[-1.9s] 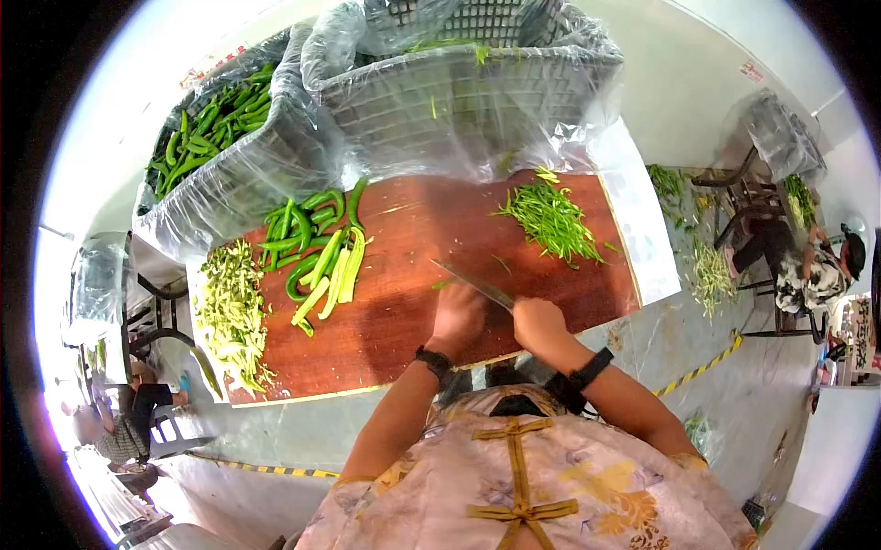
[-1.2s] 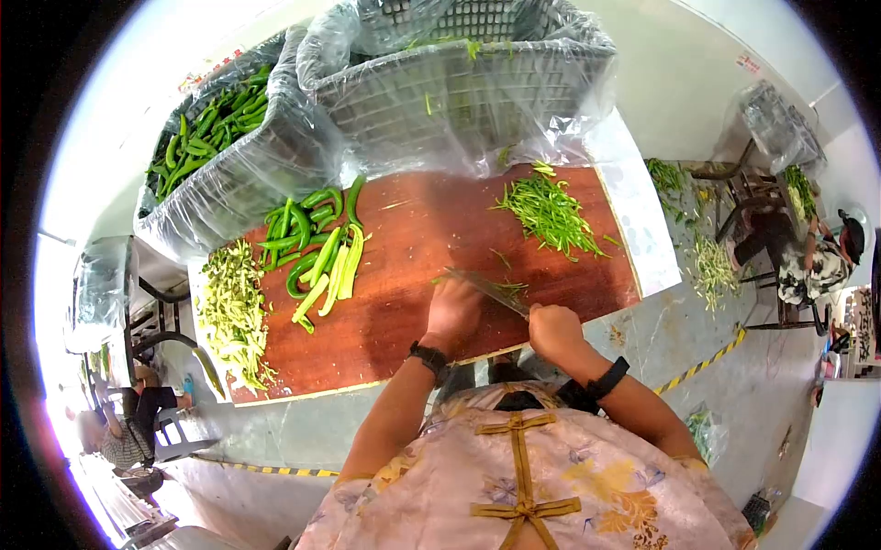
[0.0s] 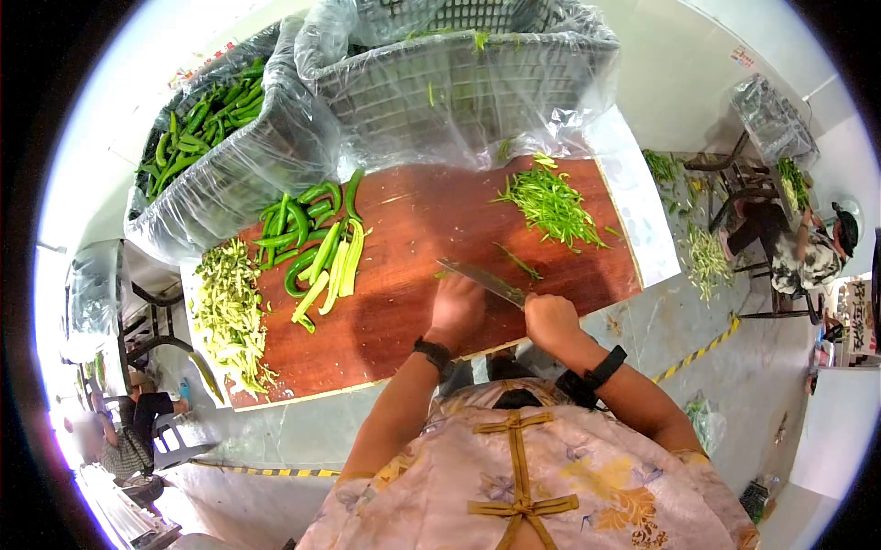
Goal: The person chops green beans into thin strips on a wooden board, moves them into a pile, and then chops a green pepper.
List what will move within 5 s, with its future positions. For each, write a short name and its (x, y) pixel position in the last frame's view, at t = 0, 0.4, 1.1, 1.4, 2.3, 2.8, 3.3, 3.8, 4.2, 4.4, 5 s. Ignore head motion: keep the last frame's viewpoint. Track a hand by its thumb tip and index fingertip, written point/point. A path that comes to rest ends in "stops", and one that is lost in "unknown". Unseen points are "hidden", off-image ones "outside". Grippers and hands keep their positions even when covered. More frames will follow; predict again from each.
steel cleaver: (490, 282) (484, 278) (496, 260) (498, 284) (487, 262) (489, 285) (484, 248) (489, 286) (477, 279) (485, 284) (486, 280)
green pepper piece: (447, 275) (447, 274) (470, 271) (452, 271) (460, 272) (446, 273) (468, 275) (446, 272) (450, 273) stops
right hand: (531, 309)/(535, 307) (527, 304)/(529, 302) (527, 289)/(531, 292) (539, 311)/(543, 311) (519, 286)/(527, 286) (530, 311)/(532, 309) (517, 275)/(523, 277) (531, 311)/(535, 311) (521, 306)/(523, 305) (525, 313)/(527, 313) (526, 301)/(530, 304)

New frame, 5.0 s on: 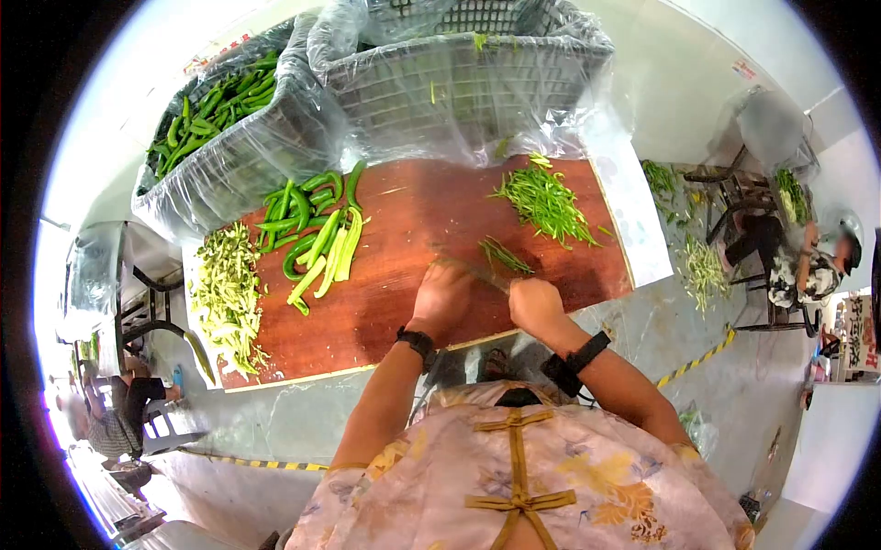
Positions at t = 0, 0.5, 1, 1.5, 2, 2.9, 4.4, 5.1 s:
steel cleaver: (478, 271) (470, 275) (471, 261) (473, 275) (459, 266) (480, 282) (469, 278) (475, 275)
right hand: (516, 293)/(520, 295) (512, 304)/(514, 304) (509, 286)/(513, 287) (513, 303)/(516, 301) (500, 297)/(504, 296) (517, 310)/(521, 311) (511, 307)/(515, 308) (511, 298)/(517, 299)

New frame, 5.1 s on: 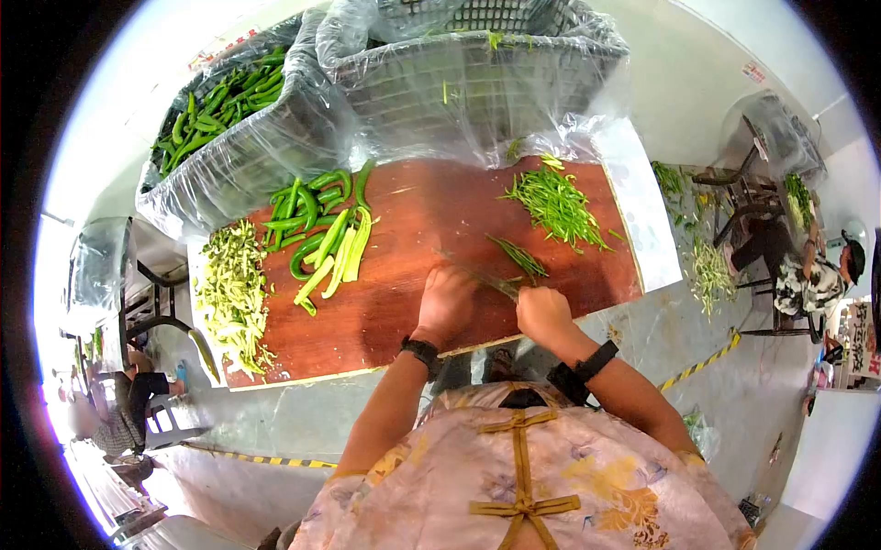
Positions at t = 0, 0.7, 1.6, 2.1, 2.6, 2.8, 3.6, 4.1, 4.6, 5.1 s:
steel cleaver: (486, 278) (439, 248) (466, 275) (475, 261) (473, 277) (445, 258) (472, 274) (461, 246) (464, 270) (464, 266)
right hand: (522, 303)/(528, 303) (483, 277)/(485, 278) (507, 311)/(510, 309) (510, 295)/(514, 296) (511, 311)/(513, 311) (486, 291)/(487, 291) (508, 308)/(516, 311) (489, 278)/(500, 283) (498, 300)/(510, 306) (500, 298)/(510, 302)

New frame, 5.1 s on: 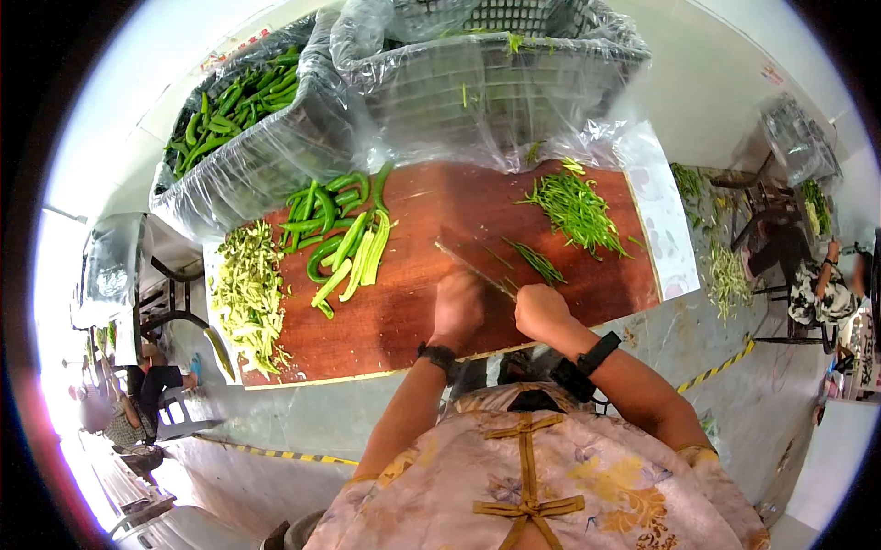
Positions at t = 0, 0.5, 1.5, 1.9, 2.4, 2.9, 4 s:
steel cleaver: (483, 272) (471, 252) (546, 295) (488, 331) (524, 264) (555, 224) (530, 277)
small bunch of thin green strips: (537, 263) (537, 263) (539, 264) (543, 253) (543, 251) (573, 208) hidden
left hand: (473, 294)/(480, 284) (478, 292)/(486, 283) (469, 285)/(478, 274) (415, 314)/(418, 298) (420, 318)/(421, 303) (421, 319)/(424, 303) (337, 291)/(330, 280)
right hand: (519, 306)/(528, 310) (497, 286)/(506, 287) (584, 322)/(588, 310) (521, 353)/(537, 332) (540, 293)/(561, 272) (575, 257)/(595, 238) (555, 305)/(564, 299)

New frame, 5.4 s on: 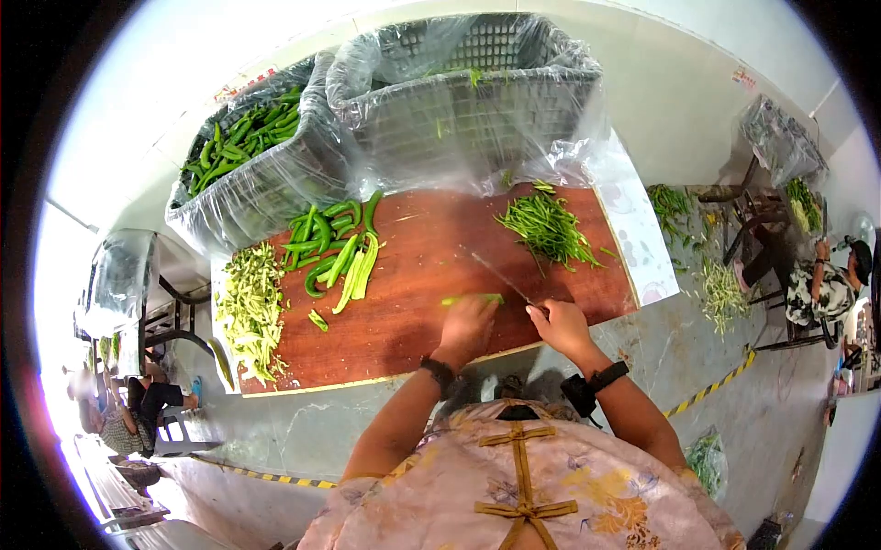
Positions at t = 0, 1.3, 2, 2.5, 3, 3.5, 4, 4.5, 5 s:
steel cleaver: (505, 279) (495, 304) (477, 282) (498, 300) (482, 286) (502, 305) (479, 279) (496, 303) (488, 288)
right hand: (530, 306)/(543, 311) (531, 323)/(538, 318) (511, 301)/(520, 300) (530, 319)/(539, 320) (511, 304)/(521, 307) (533, 325)/(541, 329) (507, 300)/(517, 306) (529, 328)/(537, 331) (512, 307)/(522, 312)

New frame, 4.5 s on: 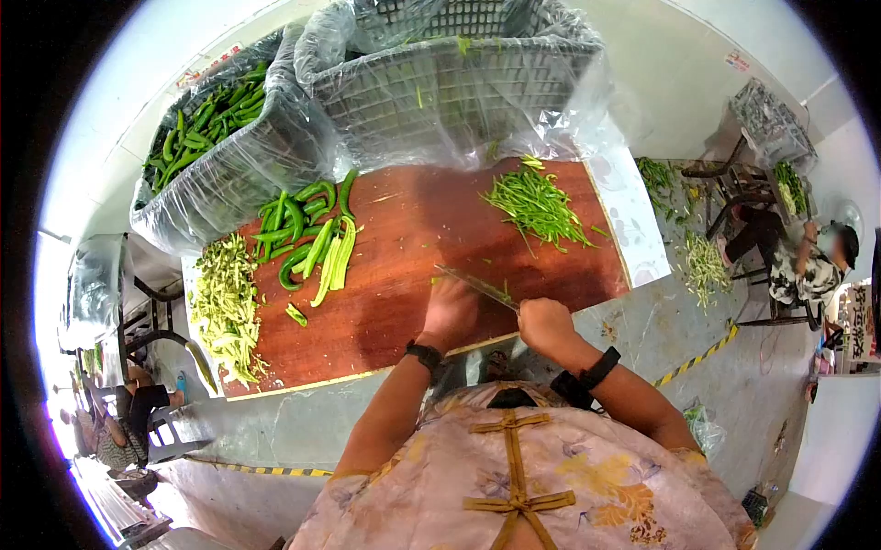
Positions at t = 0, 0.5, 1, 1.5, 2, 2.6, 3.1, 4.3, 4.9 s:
steel cleaver: (485, 289) (475, 272) (473, 283) (476, 287) (469, 283) (481, 292) (456, 271) (468, 260) (452, 278)
right hand: (521, 314)/(529, 317) (502, 292)/(512, 297) (509, 311)/(516, 313) (510, 310)/(520, 314) (505, 310)/(514, 314) (513, 316)/(522, 319) (493, 299)/(500, 302) (497, 287)/(507, 293) (490, 305)/(498, 308)

